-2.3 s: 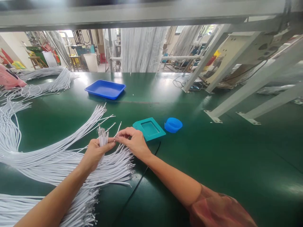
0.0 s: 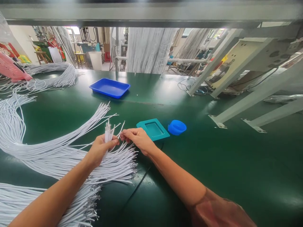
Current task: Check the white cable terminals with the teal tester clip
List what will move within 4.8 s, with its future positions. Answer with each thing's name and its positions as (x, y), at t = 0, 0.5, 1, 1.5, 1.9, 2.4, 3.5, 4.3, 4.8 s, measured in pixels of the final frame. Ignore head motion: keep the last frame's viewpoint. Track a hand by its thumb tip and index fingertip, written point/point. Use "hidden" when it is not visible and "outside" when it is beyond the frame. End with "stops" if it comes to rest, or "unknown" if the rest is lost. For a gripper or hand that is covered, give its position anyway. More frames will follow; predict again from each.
left hand: (119, 140)/(119, 141) (120, 140)/(121, 133) (121, 141)/(120, 135) (121, 142)/(120, 137) (119, 141)/(119, 134) (121, 141)/(122, 146) (120, 142)/(119, 144) (119, 140)/(119, 142) (118, 139)/(119, 138)
right hand: (122, 133)/(120, 138) (130, 134)/(129, 133) (131, 135)/(131, 137) (132, 132)/(129, 124) (136, 125)/(135, 115) (125, 135)/(125, 135) (123, 143)/(120, 136) (124, 137)/(121, 139) (124, 137)/(121, 138)

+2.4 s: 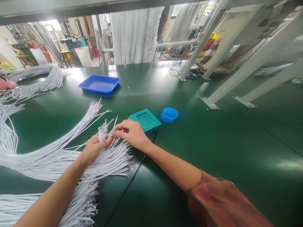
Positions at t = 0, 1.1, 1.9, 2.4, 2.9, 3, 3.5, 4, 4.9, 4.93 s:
left hand: (112, 137)/(114, 142) (110, 139)/(110, 141) (110, 137)/(111, 139) (109, 137)/(111, 135) (110, 137)/(113, 131) (111, 137)/(112, 132) (114, 138)/(112, 140) (114, 138)/(112, 138) stops
right hand: (115, 131)/(115, 132) (112, 139)/(109, 133) (114, 133)/(112, 135) (114, 133)/(112, 135) (116, 133)/(115, 131) (119, 133)/(117, 130) (121, 130)/(121, 131) (122, 131)/(117, 124) (123, 122)/(120, 118) (120, 125)/(118, 122)

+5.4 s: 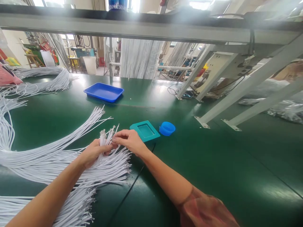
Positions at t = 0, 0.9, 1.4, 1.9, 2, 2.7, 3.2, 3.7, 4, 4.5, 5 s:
bunch of white cables: (105, 141) (100, 137) (101, 135) (103, 133) (103, 133) (104, 138) (106, 137) (108, 137) (109, 137) (106, 138) (106, 139)
left hand: (114, 146)/(117, 147) (111, 141)/(111, 141) unknown
right hand: (115, 136)/(115, 137) (113, 146)/(111, 132) unknown

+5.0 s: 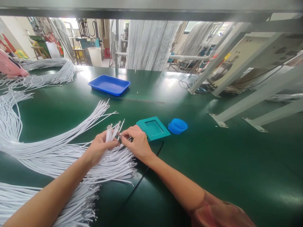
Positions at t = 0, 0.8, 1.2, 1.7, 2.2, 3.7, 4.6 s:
right hand: (124, 136)/(122, 139) (123, 133)/(124, 137) (122, 134)/(121, 135) (122, 134)/(122, 135) (121, 135)/(122, 135) (121, 136)/(121, 139) (129, 134)/(128, 135)

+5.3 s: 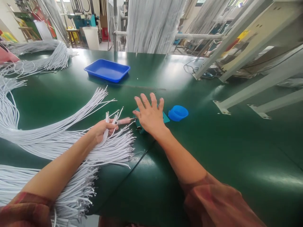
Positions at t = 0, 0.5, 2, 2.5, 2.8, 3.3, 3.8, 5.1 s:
right hand: (132, 112)/(133, 100) (134, 110)/(134, 101) (116, 127)/(114, 124) (117, 121)/(116, 124) (118, 123)/(117, 126) (120, 119)/(119, 120) (121, 114)/(117, 121) (127, 120)/(127, 121)

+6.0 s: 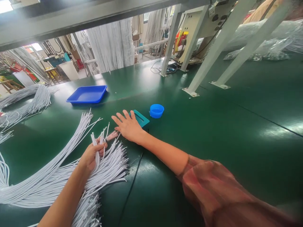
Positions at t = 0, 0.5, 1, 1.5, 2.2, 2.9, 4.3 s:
bunch of white cables: (97, 144) (96, 146) (93, 146) (92, 147) (92, 148) (92, 147) (99, 143)
left hand: (107, 144)/(105, 140) (105, 145)/(108, 144) (103, 144)/(103, 142) (103, 146)/(103, 146) (103, 148)/(103, 148) (103, 145)/(104, 145) (109, 145)/(106, 142)
right hand: (116, 128)/(113, 117) (106, 136)/(107, 136) (103, 138)/(105, 135) (103, 141)/(103, 141) (101, 144)/(102, 143) (105, 140)/(106, 144) (114, 134)/(112, 128)

